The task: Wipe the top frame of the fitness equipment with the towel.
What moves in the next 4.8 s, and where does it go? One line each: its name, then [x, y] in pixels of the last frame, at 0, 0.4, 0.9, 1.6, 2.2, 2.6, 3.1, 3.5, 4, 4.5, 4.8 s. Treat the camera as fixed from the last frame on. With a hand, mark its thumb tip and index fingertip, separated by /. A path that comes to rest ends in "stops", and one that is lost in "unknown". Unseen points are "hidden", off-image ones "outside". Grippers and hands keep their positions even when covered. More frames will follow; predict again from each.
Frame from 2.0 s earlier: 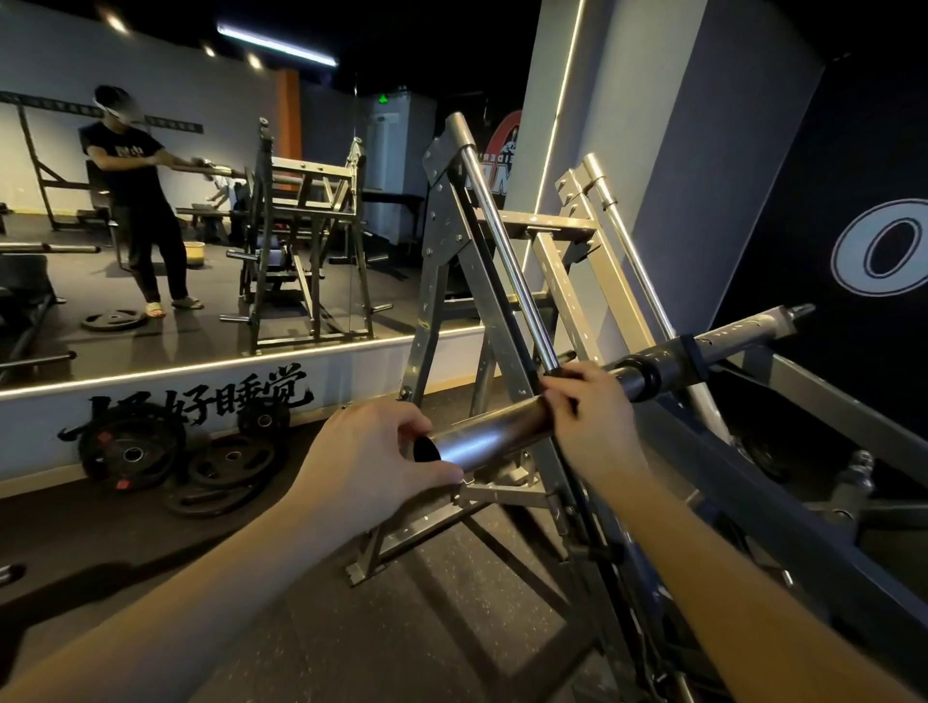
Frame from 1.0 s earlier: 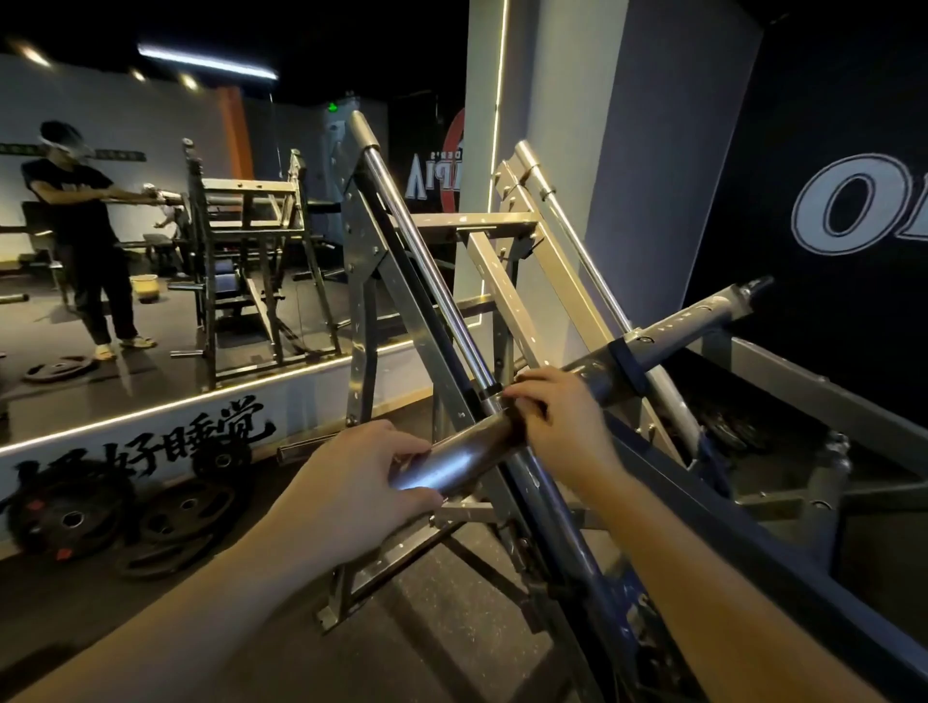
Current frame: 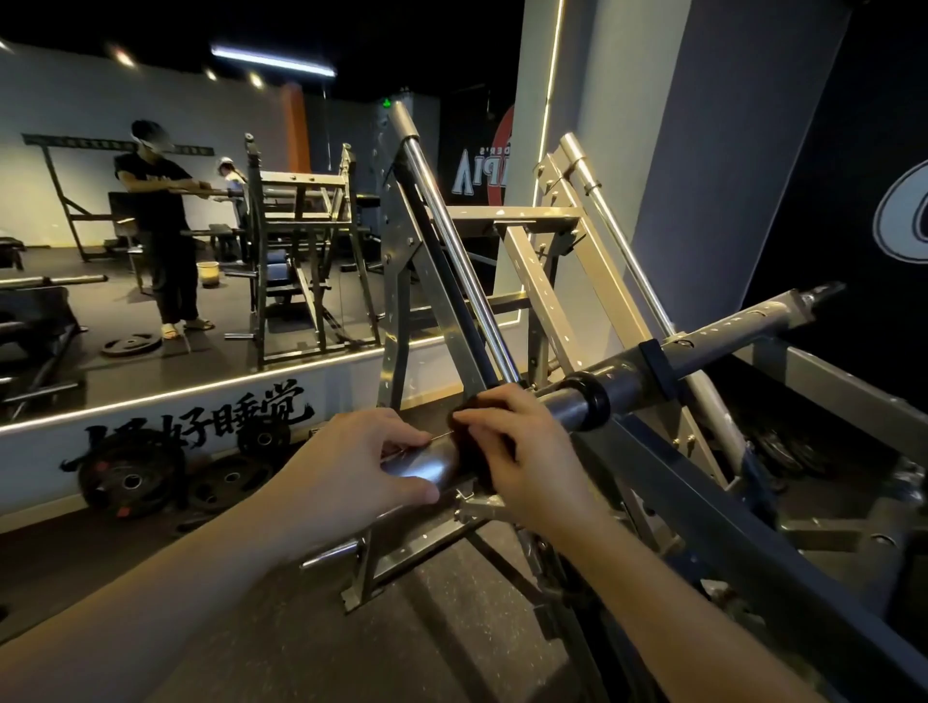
dark reddish-brown towel: [476, 438] [471, 454] [424, 481] [492, 425] [288, 488] [298, 432] [279, 397] [272, 481] [430, 439] [523, 410] [524, 357]
left hand: [450, 488]/[446, 435] [440, 483]/[445, 445] [410, 487]/[411, 477] [379, 470]/[391, 467] [346, 464]/[371, 463] [285, 404]/[292, 398] [263, 388]/[296, 361] [278, 474]/[291, 444] [433, 427]/[452, 403] [528, 402]/[541, 385] [532, 346]/[544, 331]
right hand: [477, 433]/[456, 412] [473, 457]/[454, 427] [432, 469]/[415, 432] [479, 427]/[487, 398] [288, 501]/[287, 461] [310, 409]/[319, 378] [288, 383]/[309, 366] [354, 477]/[367, 484] [473, 422]/[483, 432] [540, 396]/[543, 424] [525, 326]/[555, 346]

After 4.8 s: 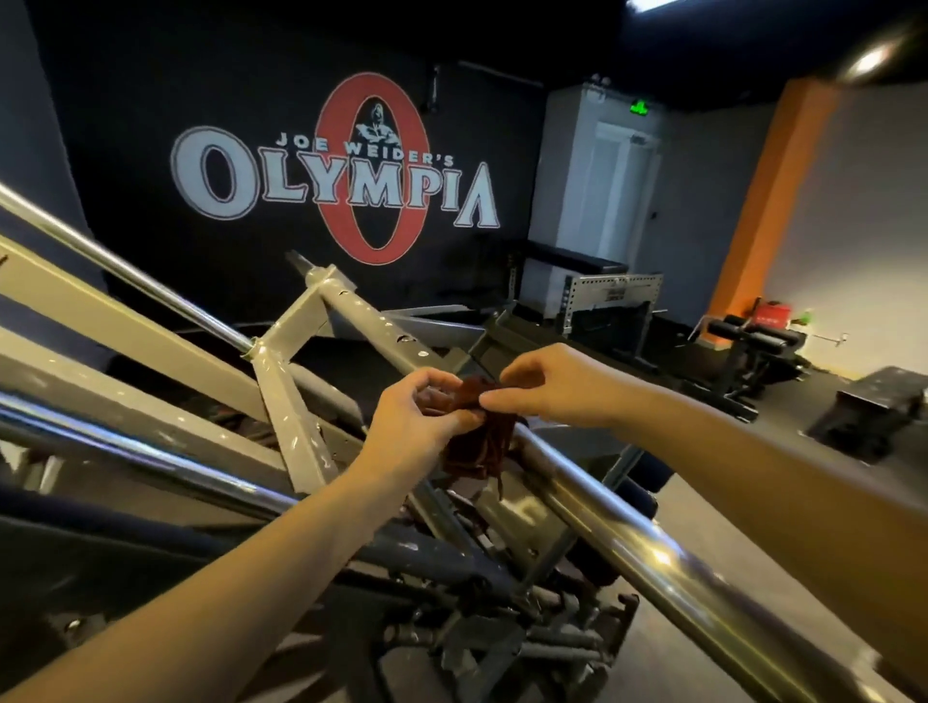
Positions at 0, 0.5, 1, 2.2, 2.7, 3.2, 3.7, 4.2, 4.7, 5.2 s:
dark reddish-brown towel: [480, 432] [513, 336] [474, 373] [485, 356] [431, 421] [446, 384] [419, 484] [395, 492] [384, 511] [402, 479]
left hand: [477, 414]/[466, 391] [453, 362]/[441, 345] [457, 378]/[438, 358] [441, 387]/[442, 365] [394, 397]/[405, 382] [392, 447]/[385, 413] [382, 462]/[380, 439] [378, 464]/[375, 427] stops
right hand: [478, 397]/[491, 396] [509, 321]/[513, 316] [474, 372]/[459, 362] [484, 351]/[482, 340] [434, 392]/[426, 388] [446, 384]/[443, 370] [440, 460]/[436, 456] [386, 490]/[397, 476] [375, 506]/[383, 489] [400, 476]/[413, 460]

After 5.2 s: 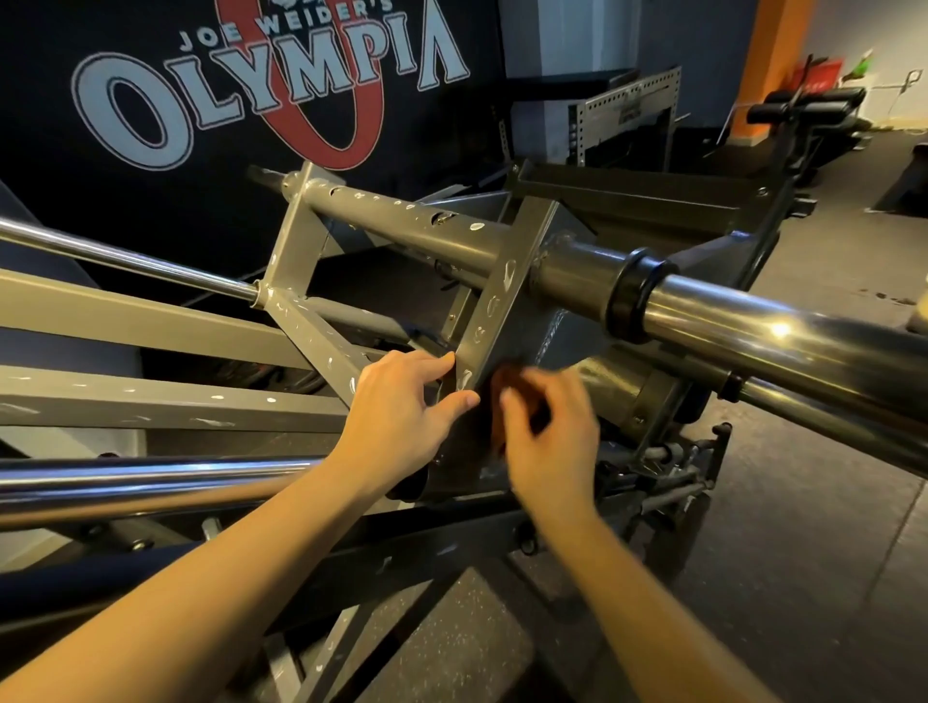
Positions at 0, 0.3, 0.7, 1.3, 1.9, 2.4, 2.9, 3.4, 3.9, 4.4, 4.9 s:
dark reddish-brown towel: [510, 400] [489, 478] [497, 426] [516, 397] [535, 363] [495, 490] [470, 501] [509, 472] [561, 476] [549, 475] [535, 482]
left hand: [476, 387]/[454, 343] [473, 388]/[456, 347] [474, 388]/[459, 351] [475, 389]/[458, 348] [475, 387]/[453, 344] [480, 433]/[453, 369] [460, 472]/[419, 453] [453, 484]/[408, 461] [451, 487]/[405, 450] [458, 479]/[398, 440] [470, 476]/[398, 438]
right hand: [506, 397]/[515, 373] [474, 466]/[478, 439] [486, 428]/[492, 403] [521, 373]/[528, 360] [543, 336]/[561, 323] [484, 478]/[491, 455] [461, 487]/[468, 464] [503, 472]/[506, 453] [549, 461]/[554, 444] [545, 454]/[548, 441] [533, 461]/[533, 444]

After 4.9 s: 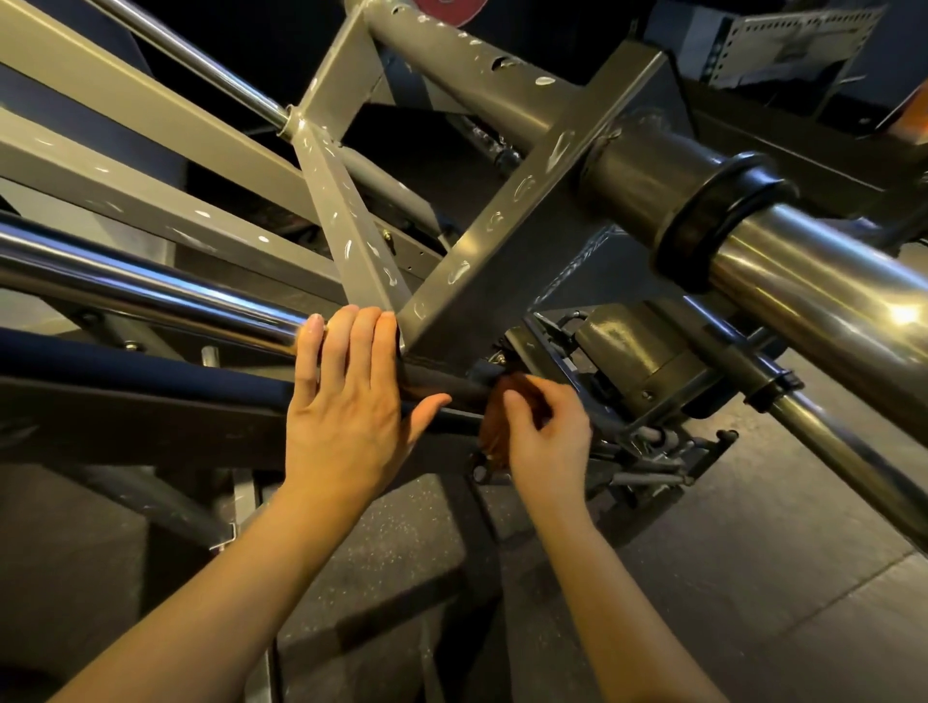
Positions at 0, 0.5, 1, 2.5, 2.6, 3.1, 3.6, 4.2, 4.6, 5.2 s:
dark reddish-brown towel: [505, 416] [481, 410] [502, 418] [510, 391] [549, 400] [569, 411] [571, 424] [612, 433] [548, 402] [577, 397]
left hand: [433, 385]/[366, 317] [436, 388]/[367, 320] [435, 390]/[367, 323] [436, 392]/[364, 329] [437, 392]/[365, 327] [437, 393]/[366, 326] [443, 393]/[372, 322] [532, 448]/[523, 401] [504, 433]/[508, 382] [485, 419]/[501, 376]
right hand: [510, 394]/[518, 376] [484, 397]/[492, 374] [516, 396]/[522, 382] [513, 372]/[519, 353] [550, 378]/[557, 359] [572, 388]/[578, 377] [579, 406]/[588, 398] [632, 413]/[647, 402] [539, 429]/[549, 405] [577, 414]/[579, 395]

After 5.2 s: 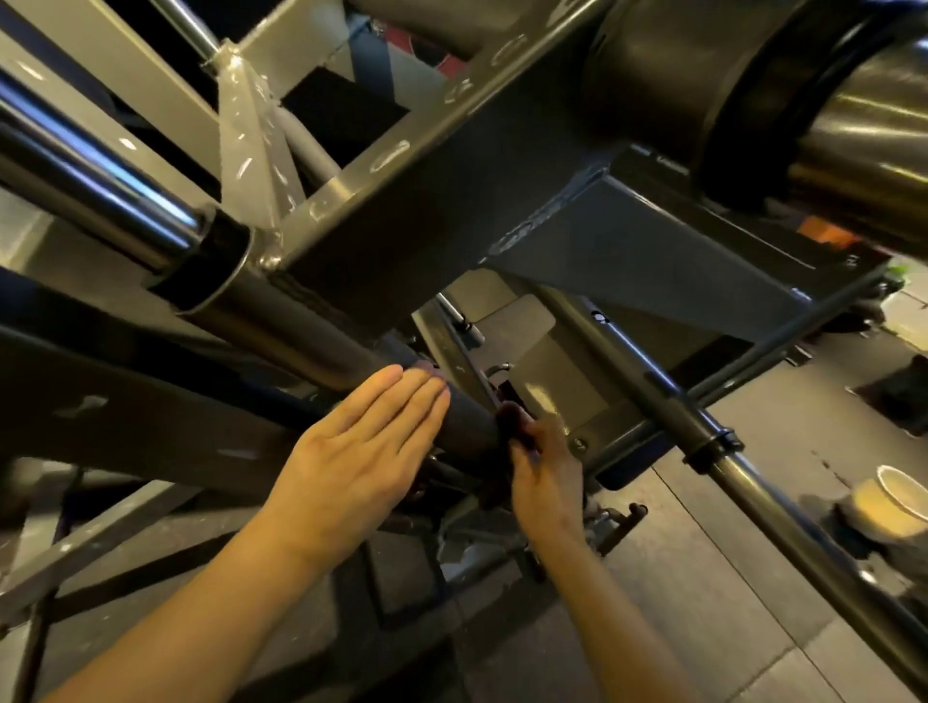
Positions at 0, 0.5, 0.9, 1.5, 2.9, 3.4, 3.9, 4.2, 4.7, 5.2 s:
dark reddish-brown towel: [512, 426] [541, 460] [526, 439] [534, 423] [519, 446] [341, 485] [432, 346] [415, 386] [375, 407] [350, 570]
left hand: [393, 433]/[424, 371] [434, 431]/[429, 372] [434, 431]/[427, 372] [431, 429]/[424, 374] [374, 462]/[413, 395] [313, 376]/[313, 240] [299, 366]/[258, 221] [296, 368]/[265, 227] [92, 407]/[131, 275] [106, 483]/[125, 331]
right hand: [509, 447]/[515, 424] [545, 478]/[536, 443] [532, 467]/[524, 435] [557, 432]/[554, 411] [519, 450]/[535, 425] [385, 477]/[390, 439] [428, 355]/[440, 319] [439, 395]/[432, 353] [400, 396]/[414, 371] [380, 548]/[388, 535]

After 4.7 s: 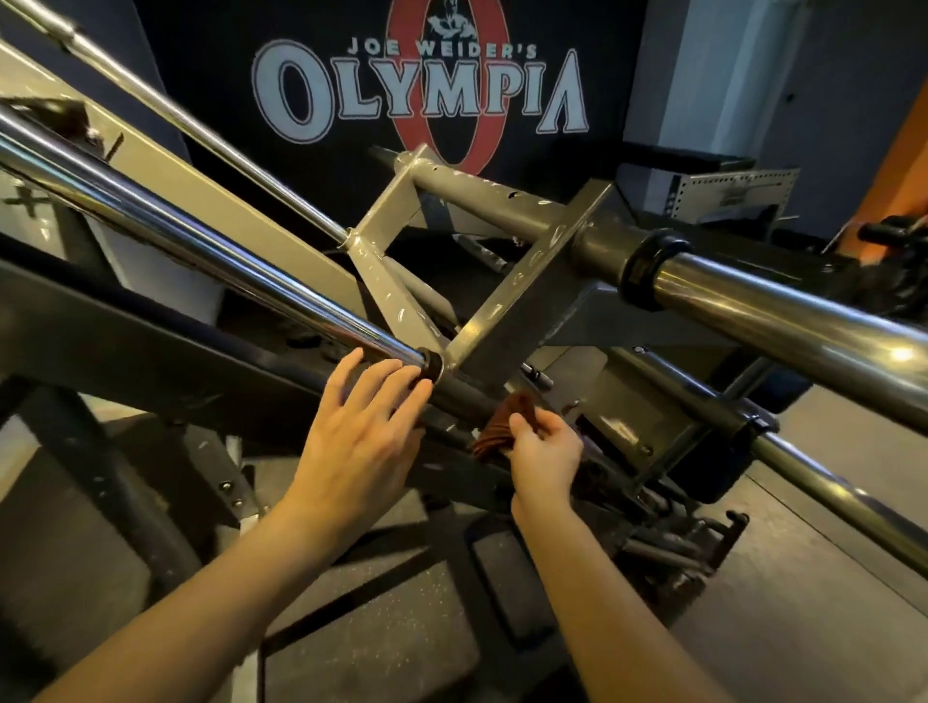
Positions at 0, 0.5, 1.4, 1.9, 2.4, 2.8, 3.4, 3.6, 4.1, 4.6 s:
dark reddish-brown towel: [503, 426] [500, 536] [529, 522] [549, 520] [516, 522] [531, 517] [513, 514] [489, 515] [474, 528] [479, 517]
left hand: [410, 434]/[418, 383] [399, 475]/[396, 407] [445, 505]/[438, 449] [440, 515]/[433, 455] [453, 506]/[434, 459] [456, 510]/[438, 457] [444, 508]/[432, 445] [398, 495]/[391, 417] [393, 490]/[393, 414] [398, 478]/[392, 417]
right hand: [514, 418]/[519, 405] [515, 518]/[517, 515] [530, 515]/[537, 503] [549, 510]/[555, 496] [528, 502]/[529, 495] [533, 508]/[534, 495] [523, 497]/[528, 489] [500, 485]/[505, 496] [487, 495]/[491, 500] [498, 483]/[500, 493]

